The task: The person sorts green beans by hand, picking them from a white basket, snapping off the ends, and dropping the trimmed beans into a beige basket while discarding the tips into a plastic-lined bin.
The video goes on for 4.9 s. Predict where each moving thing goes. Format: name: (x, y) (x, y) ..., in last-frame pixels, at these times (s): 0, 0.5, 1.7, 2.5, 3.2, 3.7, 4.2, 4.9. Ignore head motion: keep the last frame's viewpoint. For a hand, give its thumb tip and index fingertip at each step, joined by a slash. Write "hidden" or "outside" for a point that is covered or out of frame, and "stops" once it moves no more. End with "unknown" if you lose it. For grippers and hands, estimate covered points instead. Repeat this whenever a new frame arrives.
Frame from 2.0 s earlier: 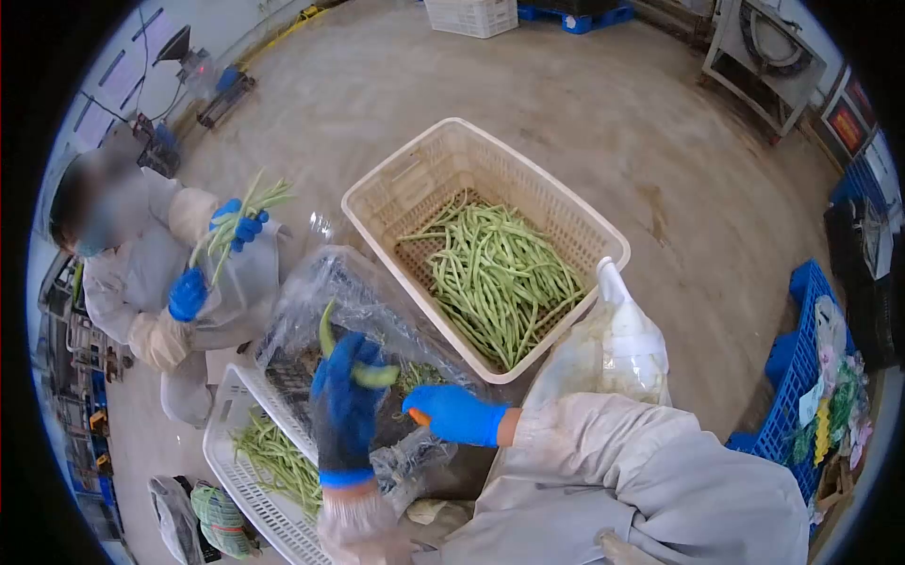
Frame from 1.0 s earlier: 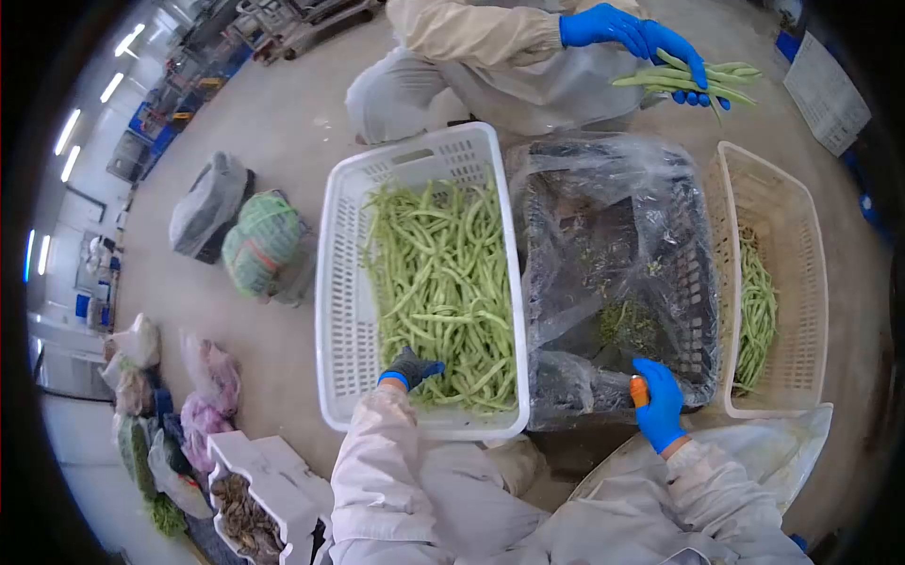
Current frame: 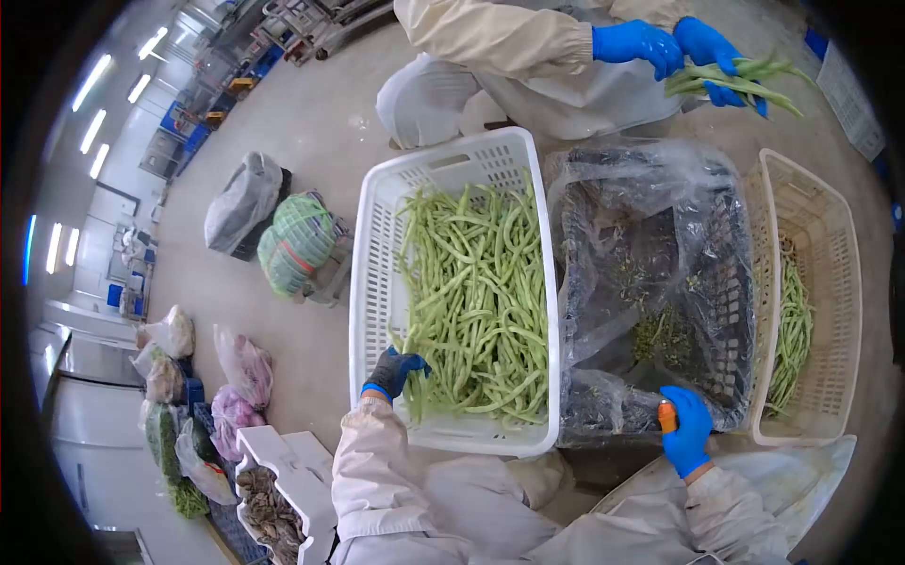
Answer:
bunch of green beans: (412, 374) (358, 351) (665, 537) (648, 514) (635, 521) (530, 422) (490, 398) (567, 394)
left hand: (416, 367)/(416, 358) (365, 348)/(367, 333) (679, 545)/(683, 522) (650, 529)/(655, 512) (651, 527)/(655, 502) (534, 394)/(524, 362) (496, 399)/(491, 366) (598, 399)/(575, 341)
right hand: (664, 408)/(667, 391) (669, 411)/(672, 397) (709, 523)/(714, 491) (753, 509)/(747, 498) (783, 425)/(793, 396) (704, 347)/(695, 340) (658, 332)/(649, 321) (680, 372)/(653, 327)

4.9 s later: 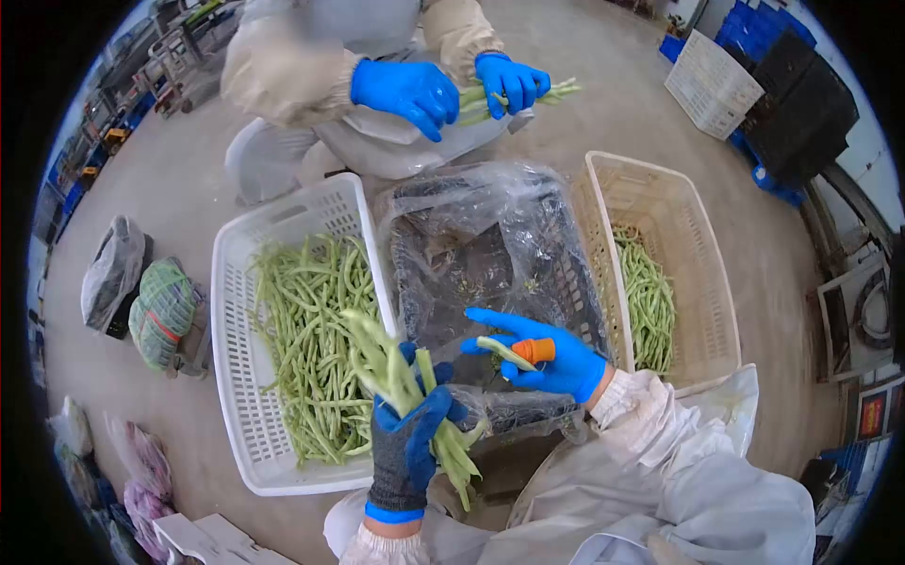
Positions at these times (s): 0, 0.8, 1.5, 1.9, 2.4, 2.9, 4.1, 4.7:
bunch of green beans: (412, 400) (400, 408) (379, 405) (306, 430) (373, 419) (519, 474) (540, 504) (529, 478)
short green bean piece: (505, 353) (449, 391) hidden hidden hidden hidden hidden hidden
left hand: (440, 397)/(408, 352) (408, 384)/(403, 367) (370, 389)/(340, 363) (279, 414)/(273, 392) (366, 395)/(351, 369) (539, 468)/(520, 422) (563, 491)/(545, 450) (548, 466)/(521, 433)
right hand: (513, 355)/(478, 322) (487, 400)/(466, 396) (502, 349)/(494, 341) (499, 359)/(488, 353) (522, 346)/(500, 336) (597, 462)/(579, 435) (605, 422)/(597, 391) (595, 483)/(578, 471)

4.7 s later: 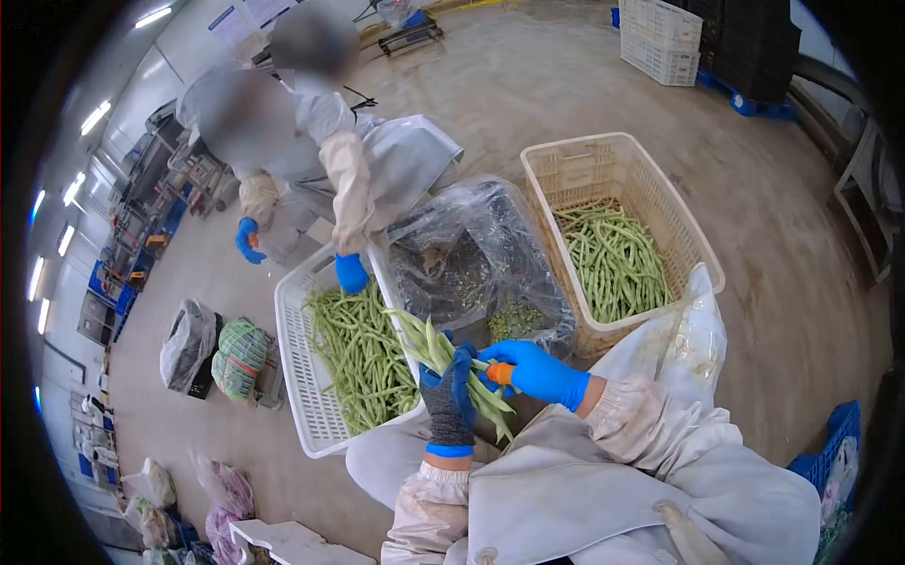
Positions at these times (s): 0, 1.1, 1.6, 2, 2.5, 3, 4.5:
bunch of green beans: (455, 371) (474, 365) (481, 365) (478, 366) (482, 362) (476, 372) (448, 381)
left hand: (461, 356)/(445, 340) (495, 372)/(489, 353) (496, 379)/(485, 366) (489, 381)/(481, 369) (494, 378)/(486, 365) (483, 383)/(474, 372) (458, 391)/(440, 352)
right hand: (495, 365)/(485, 359) (510, 293)/(499, 282) (502, 335)/(493, 331) (499, 329)/(473, 317) (503, 315)/(492, 308) (513, 328)/(493, 321) (519, 271)/(507, 254)

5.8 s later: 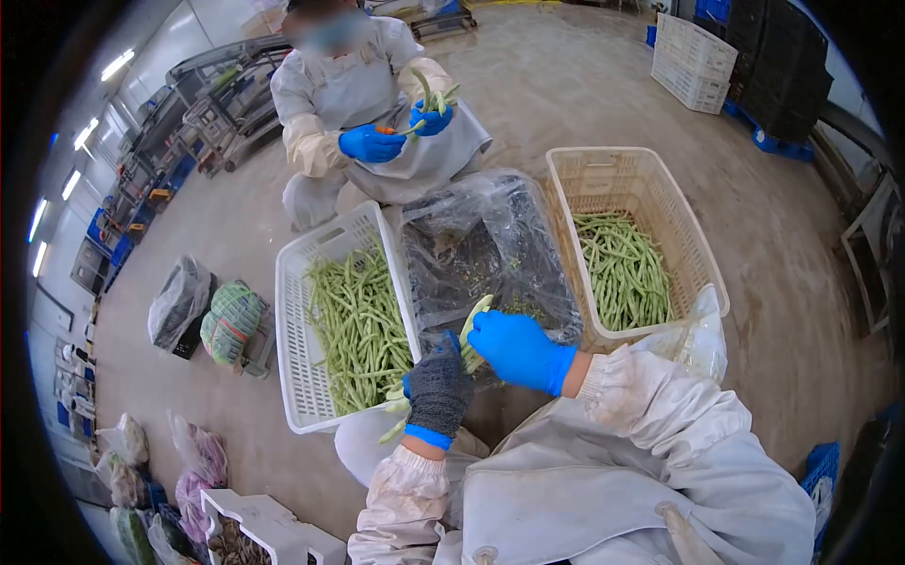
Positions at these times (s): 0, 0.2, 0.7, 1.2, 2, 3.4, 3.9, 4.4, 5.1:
bunch of green beans: (445, 362) (454, 355) (433, 367) (418, 358) (437, 370) (396, 353) (408, 354) (417, 351) (389, 358)
left hand: (467, 377)/(447, 333) (470, 367)/(449, 329) (433, 362)/(432, 319) (410, 339)/(393, 319) (430, 342)/(430, 323) (359, 330)/(360, 323) (368, 333)/(374, 319) (392, 327)/(375, 304) (361, 334)/(353, 299)
right hand: (488, 356)/(479, 346) (500, 297)/(499, 290) (523, 319)/(519, 299) (506, 365)/(495, 353) (526, 296)/(515, 278) (533, 296)/(530, 272) (476, 348)/(469, 336) (517, 302)/(516, 294) (500, 332)/(486, 328)

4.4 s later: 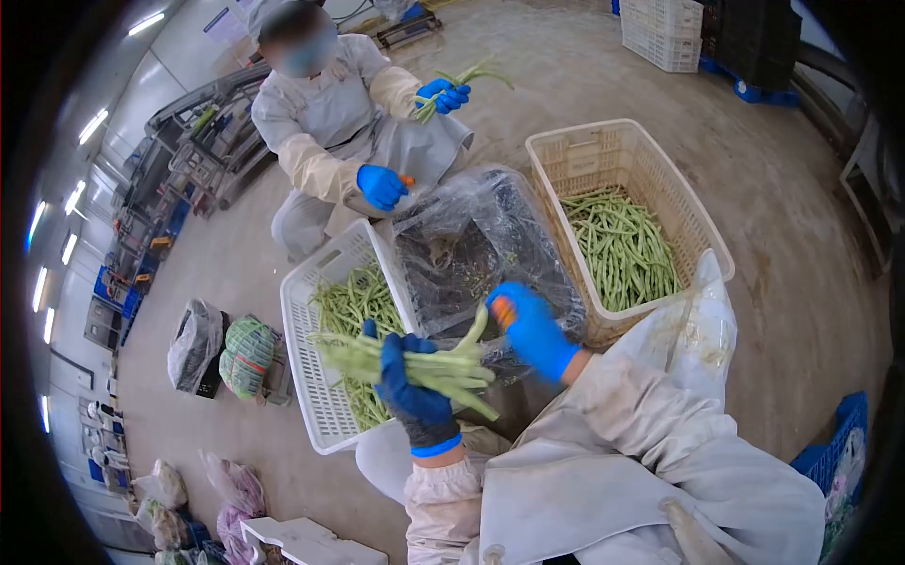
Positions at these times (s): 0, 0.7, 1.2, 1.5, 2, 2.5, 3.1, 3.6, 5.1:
bunch of green beans: (410, 364) (383, 375) (397, 372) (368, 369) (364, 371) (339, 372) (350, 370) (405, 351) (388, 366)
left hand: (381, 345)/(364, 325) (353, 356)/(342, 323) (363, 350)/(355, 322) (333, 352)/(327, 335) (340, 352)/(328, 336) (316, 357)/(302, 344) (329, 352)/(314, 342) (401, 331)/(387, 314) (342, 350)/(348, 324)
right hand: (507, 300)/(505, 292) (492, 333)/(476, 331) (499, 314)/(491, 306) (496, 308)/(484, 287) (442, 381)/(433, 375) (503, 339)/(491, 318) (447, 389)/(439, 391) (491, 370)/(487, 366) (481, 355)/(458, 317)

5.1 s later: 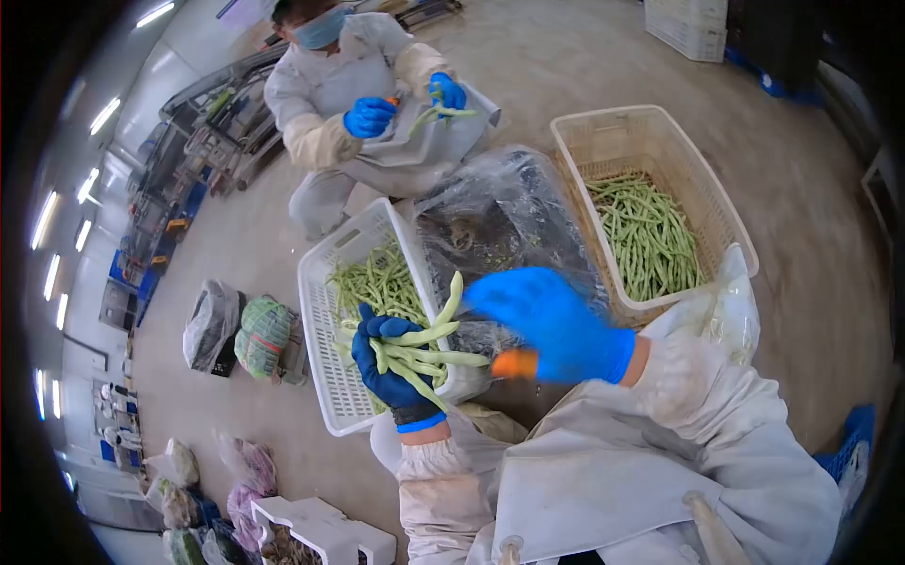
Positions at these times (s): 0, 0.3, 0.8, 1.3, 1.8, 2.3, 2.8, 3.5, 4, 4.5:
bunch of green beans: (407, 350) (447, 340) (562, 244) hidden hidden hidden hidden hidden hidden hidden
bunch of green beans: hidden hidden hidden hidden hidden (397, 374) (372, 354) (366, 312) (459, 329) (490, 335)
left hand: (360, 333)/(366, 306) (412, 324)/(422, 299) (549, 217)/(567, 216) (403, 299)/(401, 288) (404, 375)/(395, 375) (412, 375)/(384, 376) (380, 373)/(379, 367) (374, 344)/(378, 327) (467, 366)/(464, 337) (491, 378)/(479, 345)
right hand: (504, 342)/(482, 302) (499, 314)/(482, 302) (675, 171)/(667, 161) (610, 234)/(601, 223) (521, 322)/(514, 317) (518, 320)/(512, 315) (518, 320)/(511, 314) (502, 276)/(493, 250) (569, 267)/(557, 260) (571, 255)/(565, 247)

